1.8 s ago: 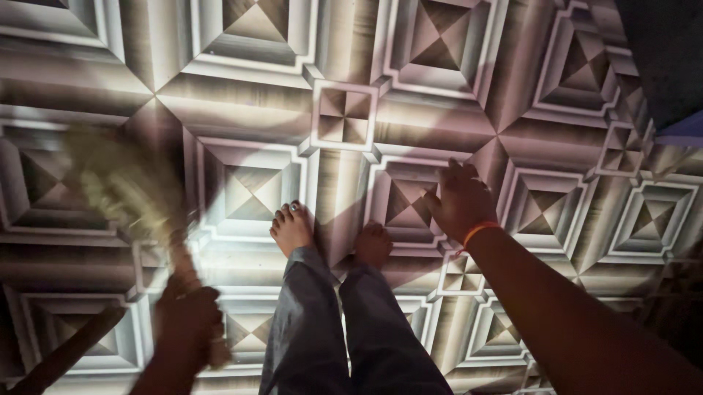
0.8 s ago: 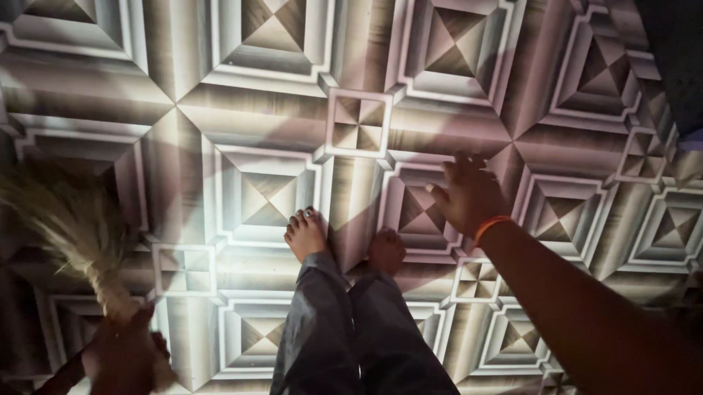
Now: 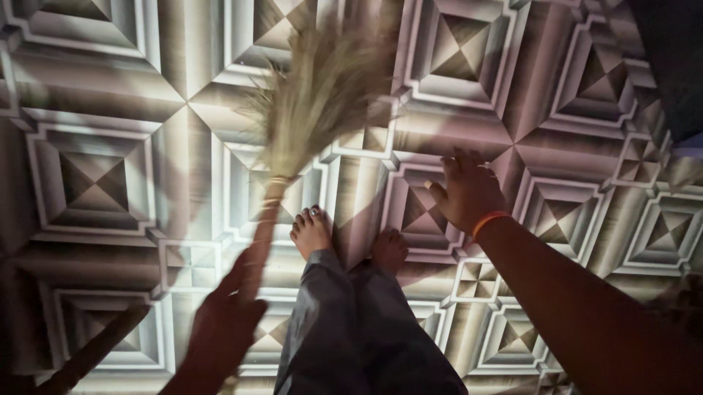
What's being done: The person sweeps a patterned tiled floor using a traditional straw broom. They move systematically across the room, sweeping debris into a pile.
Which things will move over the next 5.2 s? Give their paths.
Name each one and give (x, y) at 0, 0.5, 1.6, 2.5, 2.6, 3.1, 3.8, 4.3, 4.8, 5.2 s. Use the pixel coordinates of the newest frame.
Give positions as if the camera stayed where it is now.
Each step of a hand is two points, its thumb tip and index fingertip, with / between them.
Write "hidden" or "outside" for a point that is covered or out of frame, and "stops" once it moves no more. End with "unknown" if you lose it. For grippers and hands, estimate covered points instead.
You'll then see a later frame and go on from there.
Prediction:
straw broom: (280, 178) (135, 166) (125, 109) (141, 111) (110, 124) (291, 49) (154, 256) (253, 174) (266, 159) (133, 175)
left hand: (266, 305)/(245, 258) (185, 229)/(166, 212) (178, 178)/(162, 170) (200, 224)/(173, 213) (176, 193)/(149, 185) (277, 142)/(282, 85) (204, 309)/(188, 301) (300, 257)/(276, 233) (294, 266)/(271, 246) (188, 228)/(175, 226)
right hand: (433, 188)/(447, 160) (427, 190)/(443, 161) (417, 154)/(432, 121) (449, 144)/(461, 118) (460, 149)/(473, 126) (444, 153)/(458, 130) (437, 145)/(447, 122) (422, 140)/(431, 112) (417, 137)/(423, 114) (441, 143)/(446, 124)

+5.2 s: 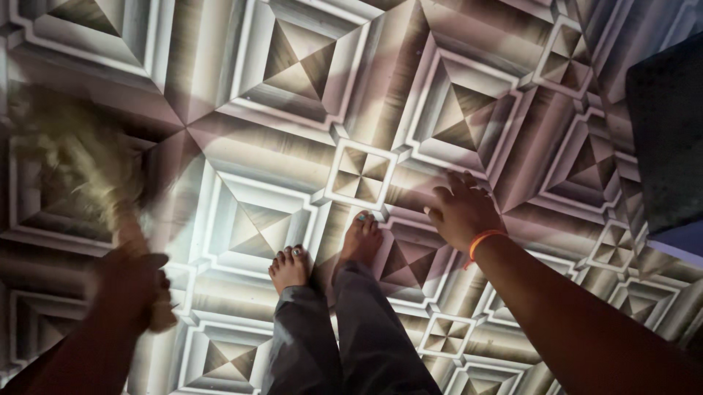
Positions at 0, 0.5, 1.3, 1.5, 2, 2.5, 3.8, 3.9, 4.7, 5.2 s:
straw broom: (116, 200) (339, 182) (215, 271) (316, 252) (226, 243) (261, 255) (338, 307) (374, 332) outside outside
left hand: (166, 260)/(153, 254) (325, 275)/(310, 240) (251, 356)/(244, 359) (328, 337)/(318, 310) (233, 363)/(222, 341) (277, 349)/(251, 321) (318, 385)/(311, 377) outside/(339, 385) outside outside
right hand: (431, 212)/(439, 193) (406, 208)/(411, 185) (410, 232)/(420, 210) (413, 242)/(421, 215) (421, 257)/(434, 239) (409, 265)/(424, 244) (421, 379)/(439, 364) (423, 394)/(440, 380) outside outside

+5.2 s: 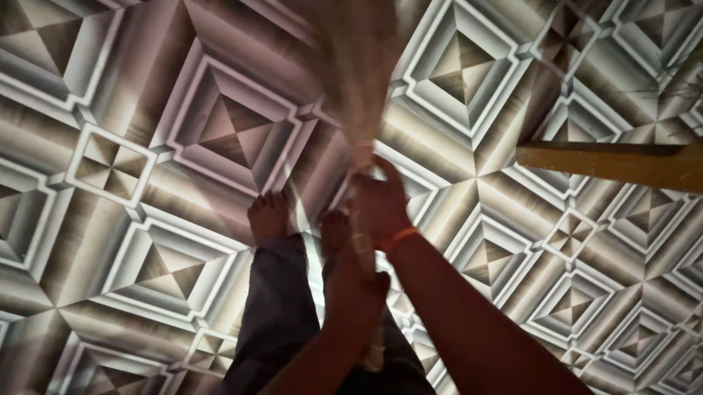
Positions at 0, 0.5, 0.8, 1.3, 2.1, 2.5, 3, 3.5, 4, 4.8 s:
straw broom: (361, 148) (393, 149) (346, 93) (413, 180) (397, 112) (326, 153) (377, 63) (358, 103) (383, 63) (321, 60)
left hand: (383, 275)/(362, 246) (387, 216)/(385, 224) (373, 182)/(371, 191) (390, 228)/(380, 238) (398, 239)/(379, 225) (347, 225)/(318, 206) (384, 197)/(371, 191) (356, 168)/(342, 169) (383, 178)/(365, 183) (360, 186)/(343, 184)
right hand: (353, 172)/(361, 156) (372, 179)/(374, 176) (349, 126)/(347, 112) (385, 192)/(394, 191) (392, 149)/(390, 135) (317, 180)/(323, 164) (363, 119)/(380, 95) (329, 128)/(343, 114) (353, 114)/(391, 81) (311, 133)/(338, 77)

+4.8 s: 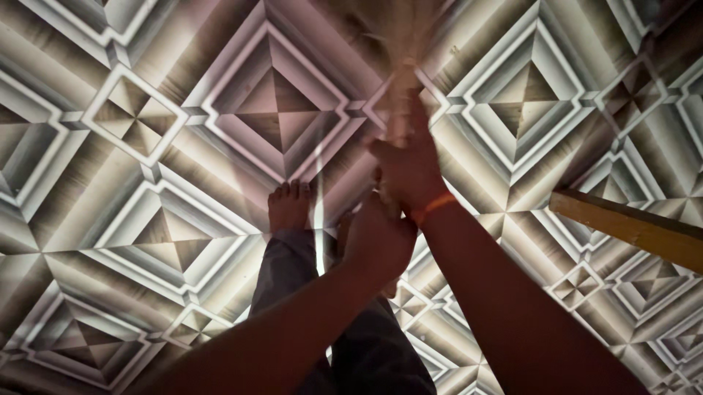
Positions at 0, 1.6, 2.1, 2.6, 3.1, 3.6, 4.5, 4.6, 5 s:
straw broom: (404, 71) (285, 204) (14, 29) (160, 131) (123, 103) (211, 204) (293, 154) (244, 135) (72, 37)
left hand: (411, 215)/(390, 206) (302, 285)/(299, 274) (112, 137)/(85, 163) (166, 210)/(179, 212) (198, 241)/(207, 248) (228, 288)/(229, 276) (296, 226)/(290, 216) (247, 197)/(244, 191) (174, 165)/(162, 170)
right hand: (372, 146)/(412, 92) (382, 103)/(381, 24) (335, 119)/(333, 45) (321, 98)/(316, 30) (315, 111)/(327, 44) (309, 125)/(315, 65) (288, 55)/outside (296, 47)/outside (276, 26)/outside

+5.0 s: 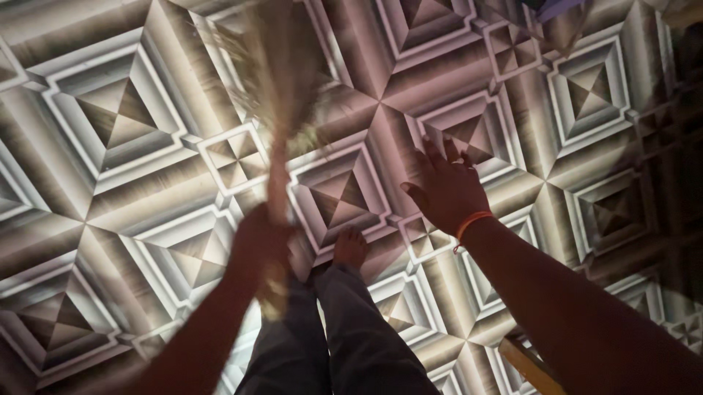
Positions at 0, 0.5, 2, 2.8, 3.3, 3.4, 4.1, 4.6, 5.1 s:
straw broom: (280, 134) (368, 265) (275, 166) (271, 136) (316, 216) (331, 244) (262, 203) (219, 214) (87, 377)
left hand: (296, 230)/(280, 227) (364, 325)/(351, 295) (306, 236)/(294, 249) (288, 210)/(284, 206) (302, 308)/(292, 305) (311, 324)/(303, 318) (262, 309)/(254, 288) (223, 291)/(222, 285) (172, 389)/(169, 385)
right hand: (405, 187)/(419, 148) (410, 190)/(416, 150) (408, 205)/(415, 166) (421, 173)/(430, 142) (408, 176)/(416, 151) (399, 180)/(408, 153) (369, 197)/(376, 168) (358, 199)/(362, 169) (337, 188)/(343, 152)

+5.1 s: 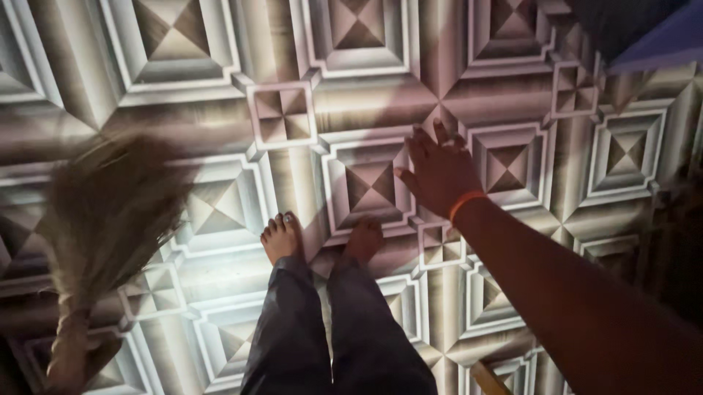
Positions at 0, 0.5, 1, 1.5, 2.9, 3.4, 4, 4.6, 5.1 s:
straw broom: (77, 296) (248, 131) (76, 137) (204, 180) (311, 163) (134, 268) (266, 150) (138, 197) (197, 105)
left hand: (165, 331)/(160, 327) (280, 206)/(282, 200) (149, 232)/(143, 237) (237, 261)/(236, 253) (348, 267)/(341, 259) (205, 317)/(197, 318) (265, 250)/(256, 241) (191, 256)/(189, 252) (227, 207)/(212, 205)
right hand: (399, 171)/(413, 136) (378, 170)/(390, 136) (388, 170)/(401, 135) (389, 172)/(400, 139) (373, 169)/(382, 137) (395, 184)/(409, 156) (375, 193)/(381, 162) (387, 192)/(397, 163) (373, 172)/(380, 143)

